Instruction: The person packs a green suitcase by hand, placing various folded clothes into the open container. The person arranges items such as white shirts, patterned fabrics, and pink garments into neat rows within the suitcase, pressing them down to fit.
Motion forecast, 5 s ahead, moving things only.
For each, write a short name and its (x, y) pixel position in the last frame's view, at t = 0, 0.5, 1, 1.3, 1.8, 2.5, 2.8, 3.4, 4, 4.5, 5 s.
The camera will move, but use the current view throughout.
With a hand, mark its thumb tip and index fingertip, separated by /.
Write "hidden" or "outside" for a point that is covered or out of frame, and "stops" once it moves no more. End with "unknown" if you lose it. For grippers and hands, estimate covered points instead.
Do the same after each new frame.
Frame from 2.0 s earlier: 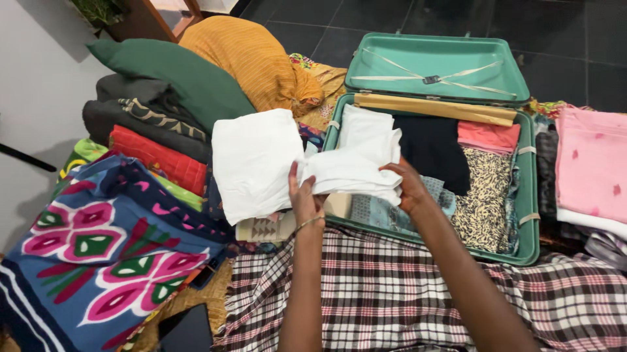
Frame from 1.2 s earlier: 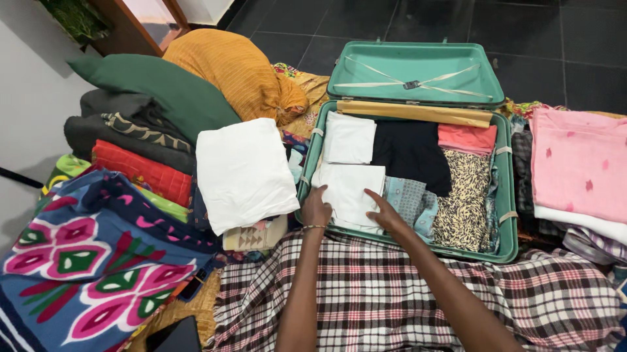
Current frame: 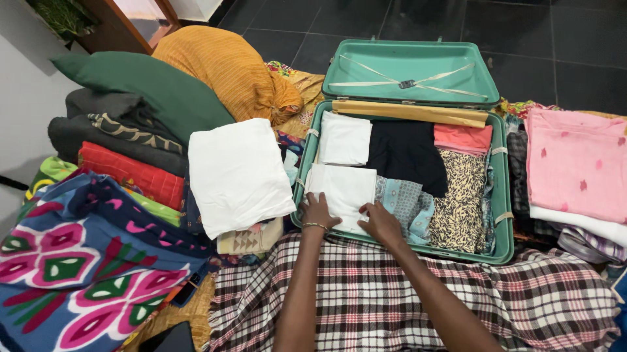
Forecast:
left hand: (340, 222)/(320, 193) (343, 222)/(326, 196) (348, 233)/(328, 192) (347, 233)/(328, 193) (345, 218)/(329, 196) (340, 206)/(334, 197) (337, 205)/(338, 197) (311, 203)/(316, 197) (303, 217)/(307, 219) (304, 218)/(309, 220) (296, 210)/(296, 203)
right hand: (358, 224)/(363, 213) (356, 218)/(358, 199) (354, 235)/(361, 193) (352, 234)/(360, 193) (358, 217)/(360, 196) (364, 212)/(360, 201) (364, 212)/(358, 200) (320, 207)/(316, 191) (303, 199)/(302, 193) (292, 193)/(292, 183) (296, 192)/(296, 183)

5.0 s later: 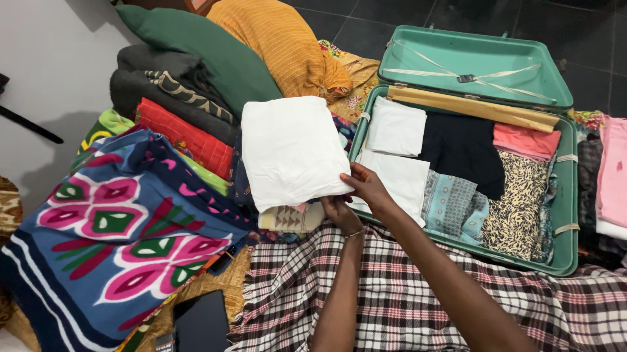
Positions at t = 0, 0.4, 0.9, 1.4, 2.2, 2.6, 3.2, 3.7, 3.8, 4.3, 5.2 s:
large folded white garment: (295, 153) (295, 154) (292, 153) (292, 151) (307, 154) (344, 159) (460, 191) (504, 217) (500, 218) (491, 206) (463, 179)
left hand: (337, 194)/(338, 186) (326, 197)/(309, 190) (306, 195)/(311, 185) (318, 184)/(308, 178) (278, 173)/(282, 163) (303, 158)/(302, 151) (409, 180)/(409, 169) (448, 198)/(449, 193) (450, 198)/(452, 196) (444, 185)/(446, 185) (413, 162)/(419, 161)
right hand: (342, 175)/(341, 167) (345, 175)/(346, 165) (341, 177)/(335, 176) (335, 165)/(324, 171) (352, 174)/(351, 169) (390, 160)/(387, 154) (513, 200)/(510, 192) (560, 231)/(555, 221) (548, 230)/(544, 222) (538, 216)/(537, 209) (507, 174)/(499, 164)

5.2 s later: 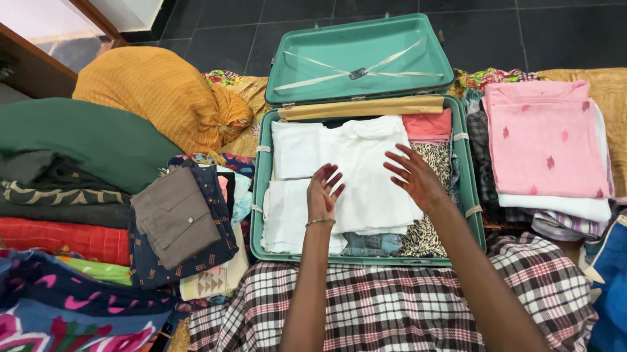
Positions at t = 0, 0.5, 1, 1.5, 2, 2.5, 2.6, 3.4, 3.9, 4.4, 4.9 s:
large folded white garment: (370, 174) (368, 175) (371, 180) (374, 184) (370, 190) stops
left hand: (321, 172)/(328, 166) (333, 207)/(318, 199) (339, 213)/(322, 199) (339, 216)/(328, 201) (340, 230)/(324, 213) (360, 251)/(357, 232) (360, 246)/(355, 230) (351, 219)/(348, 219) (353, 233)/(349, 236) (358, 245)/(371, 247) (355, 222)/(365, 210)
right hand: (405, 157)/(398, 146) (415, 196)/(427, 181) (395, 212)/(415, 179) (411, 218)/(417, 190) (406, 233)/(407, 205) (387, 227)/(384, 210) (379, 244)/(373, 224) (353, 267)/(355, 253) (401, 236)/(407, 230) (405, 234)/(387, 231) (379, 210)/(371, 192)

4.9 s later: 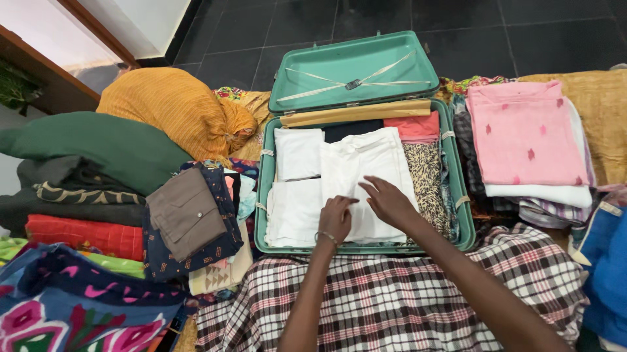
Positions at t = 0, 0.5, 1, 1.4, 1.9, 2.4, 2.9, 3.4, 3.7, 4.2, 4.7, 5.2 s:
left hand: (347, 213)/(356, 201) (341, 162)/(329, 145) (351, 144)/(344, 127) (356, 157)/(349, 141) (356, 159)/(351, 137) (360, 155)/(351, 136) (359, 156)/(350, 136) (361, 158)/(352, 137) (364, 171)/(354, 145) (376, 204)/(362, 175) (369, 244)/(361, 197) (367, 241)/(360, 199)
right hand: (369, 201)/(362, 184) (358, 202)/(361, 167) (357, 202)/(360, 167) (360, 195)/(363, 165) (354, 155)/(355, 135) (362, 145)/(363, 128) (364, 146)/(370, 127) (364, 148)/(370, 128) (363, 158)/(374, 135) (366, 190)/(383, 159) (373, 228)/(383, 185) (380, 242)/(384, 191)

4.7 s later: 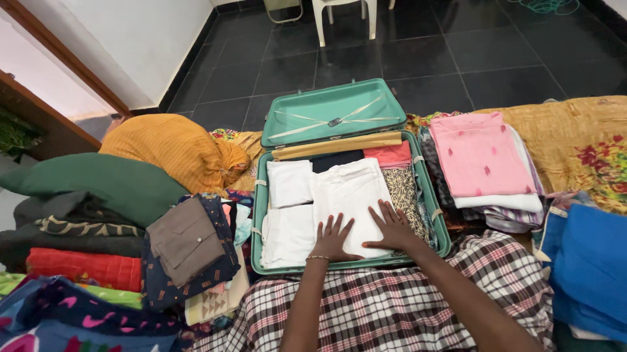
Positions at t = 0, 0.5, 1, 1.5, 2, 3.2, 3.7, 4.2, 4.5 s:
left hand: (362, 262)/(351, 219) (359, 260)/(351, 222) (331, 222)/(327, 215) (332, 236)/(312, 228) (332, 243)/(314, 225) (359, 266)/(344, 220) (359, 266)/(343, 219) (362, 258)/(344, 223) (360, 238)/(345, 213)
right hand: (364, 246)/(371, 207) (371, 259)/(372, 213) (374, 229)/(377, 209) (379, 222)/(388, 207) (375, 238)/(382, 213) (370, 262)/(365, 218) (374, 265)/(364, 219) (372, 263)/(364, 223) (366, 252)/(364, 222)

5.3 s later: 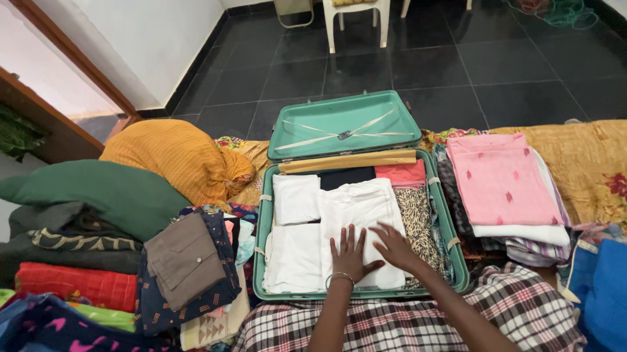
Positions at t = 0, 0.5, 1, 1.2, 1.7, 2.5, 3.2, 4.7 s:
left hand: (384, 265)/(361, 230) (384, 265)/(360, 231) (368, 221)/(362, 206) (369, 219)/(358, 198) (357, 209)/(342, 190) (352, 208)/(339, 188) stops
right hand: (374, 245)/(371, 228) (360, 227)/(358, 207) (364, 225)/(362, 205) (365, 225)/(361, 202) (358, 224)/(358, 202) (354, 207)/(354, 192) (354, 201)/(356, 181) (352, 209)/(356, 187)

